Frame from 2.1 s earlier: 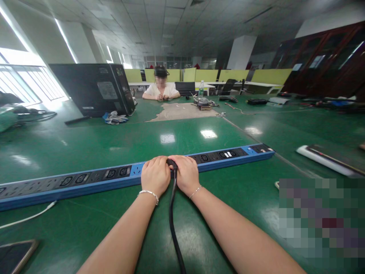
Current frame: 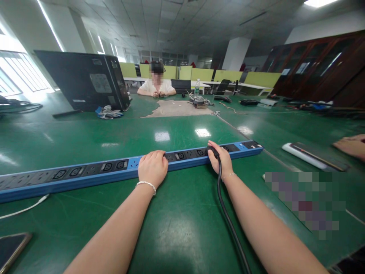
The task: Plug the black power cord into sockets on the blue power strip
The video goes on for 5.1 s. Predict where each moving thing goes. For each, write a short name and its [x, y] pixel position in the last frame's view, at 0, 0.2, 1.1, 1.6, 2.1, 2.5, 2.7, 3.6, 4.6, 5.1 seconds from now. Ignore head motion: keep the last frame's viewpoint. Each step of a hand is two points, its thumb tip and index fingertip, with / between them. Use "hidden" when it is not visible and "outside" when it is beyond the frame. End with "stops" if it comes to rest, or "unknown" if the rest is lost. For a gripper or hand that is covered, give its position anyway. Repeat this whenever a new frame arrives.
black power cord with plug: [214, 151] [214, 151] [243, 144] [240, 145] [247, 141] [250, 142] [247, 144] [251, 141] [240, 145] [240, 146]
right hand: [210, 151]/[207, 143] [207, 150]/[206, 145] [238, 142]/[237, 141] [234, 144]/[232, 142] [246, 141]/[242, 139] [249, 141]/[246, 139] [244, 143]/[242, 140] [249, 141]/[245, 139] [235, 144]/[232, 142] [235, 146]/[235, 142]

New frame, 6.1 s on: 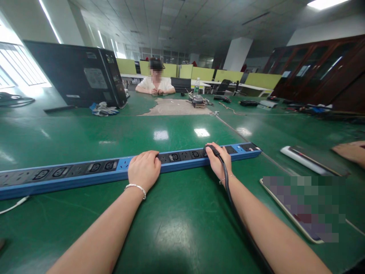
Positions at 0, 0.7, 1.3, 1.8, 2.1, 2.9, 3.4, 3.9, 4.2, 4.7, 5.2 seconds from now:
black power cord with plug: [213, 150] [211, 151] [209, 153] [213, 149] [190, 153] [167, 154] [165, 155] [166, 158] [166, 160] stops
left hand: [156, 158]/[158, 154] [156, 158]/[159, 154] [156, 158]/[159, 154] [155, 158]/[159, 153] [153, 157]/[157, 152] [155, 157]/[158, 155] [156, 156]/[157, 155] [154, 158]/[159, 151] [154, 160]/[164, 152] [155, 161]/[162, 152] [163, 161]/[167, 151]
right hand: [207, 148]/[205, 146] [206, 149]/[205, 147] [204, 151]/[205, 146] [215, 147]/[209, 145] [190, 151]/[188, 147] [161, 151]/[163, 152] [160, 154]/[163, 151] [162, 161]/[165, 151] [163, 168]/[165, 151] [162, 167]/[165, 150] [165, 165]/[165, 153]

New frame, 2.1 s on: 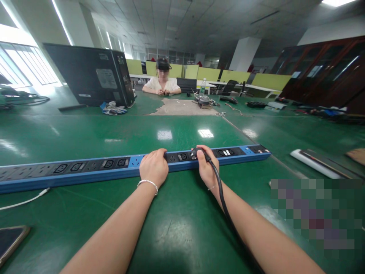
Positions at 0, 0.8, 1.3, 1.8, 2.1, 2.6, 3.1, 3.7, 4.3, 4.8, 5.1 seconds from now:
black power cord with plug: [199, 153] [176, 153] [174, 155] [175, 158] [175, 160] [175, 160] [175, 161] [175, 159] [126, 144] [126, 156] [127, 156]
left hand: [162, 156]/[166, 152] [164, 156]/[166, 154] [165, 155]/[166, 154] [164, 157]/[168, 151] [164, 159]/[173, 152] [165, 159]/[171, 152] [172, 160]/[176, 151] [173, 157]/[175, 149] [134, 144]/[130, 139] [130, 157]/[130, 149] [131, 157]/[131, 149]
right hand: [200, 151]/[197, 147] [171, 151]/[172, 151] [169, 153]/[172, 150] [172, 160]/[174, 150] [172, 167]/[174, 151] [171, 166]/[174, 150] [174, 165]/[173, 152] [173, 164]/[174, 151] [169, 167]/[173, 151] [169, 167]/[172, 153] [169, 167]/[171, 154]

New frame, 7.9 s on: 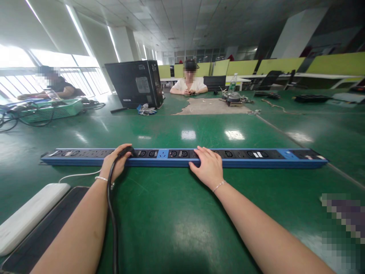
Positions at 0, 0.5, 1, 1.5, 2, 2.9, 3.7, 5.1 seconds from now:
black power cord with plug: [125, 151] [127, 153] [127, 154] [127, 154] [137, 149] [160, 153] stops
left hand: [130, 152]/[131, 146] [131, 153]/[132, 147] [132, 155]/[132, 147] [132, 155]/[132, 148] [140, 150]/[138, 141] [164, 154]/[163, 147] [164, 159]/[163, 147] [161, 159]/[161, 148]

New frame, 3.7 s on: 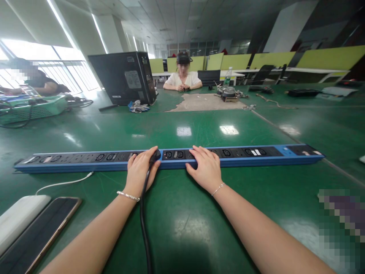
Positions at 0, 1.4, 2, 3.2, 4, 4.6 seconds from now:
black power cord with plug: [155, 156] [155, 156] [155, 156] [188, 149] [187, 151] [187, 153]
left hand: [158, 161]/[156, 148] [154, 161]/[154, 149] [157, 159]/[155, 148] [193, 150]/[190, 145] [191, 153]/[189, 147] [187, 155]/[189, 145]
right hand: [188, 163]/[189, 151] [192, 164]/[191, 150] [192, 164]/[192, 150] [197, 163]/[197, 143] [195, 162]/[191, 144] [193, 163]/[185, 149]

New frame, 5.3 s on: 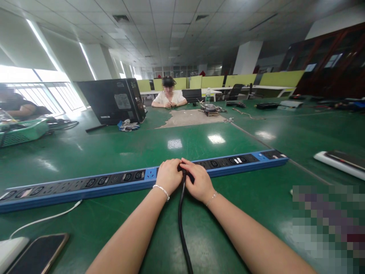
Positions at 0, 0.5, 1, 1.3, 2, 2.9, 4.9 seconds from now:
black power cord with plug: [182, 169] [184, 171] [184, 170] [185, 168] [202, 154] [228, 158] [263, 155]
left hand: [180, 169]/[183, 165] [181, 175]/[182, 163] [180, 171]/[181, 162] [179, 170]/[180, 162] [189, 177]/[180, 162] stops
right hand: [188, 177]/[179, 166] [184, 175]/[179, 166] [181, 168]/[178, 164] [180, 167]/[182, 160] [202, 152]/[198, 149] [222, 155]/[219, 154] [256, 151]/[254, 146]

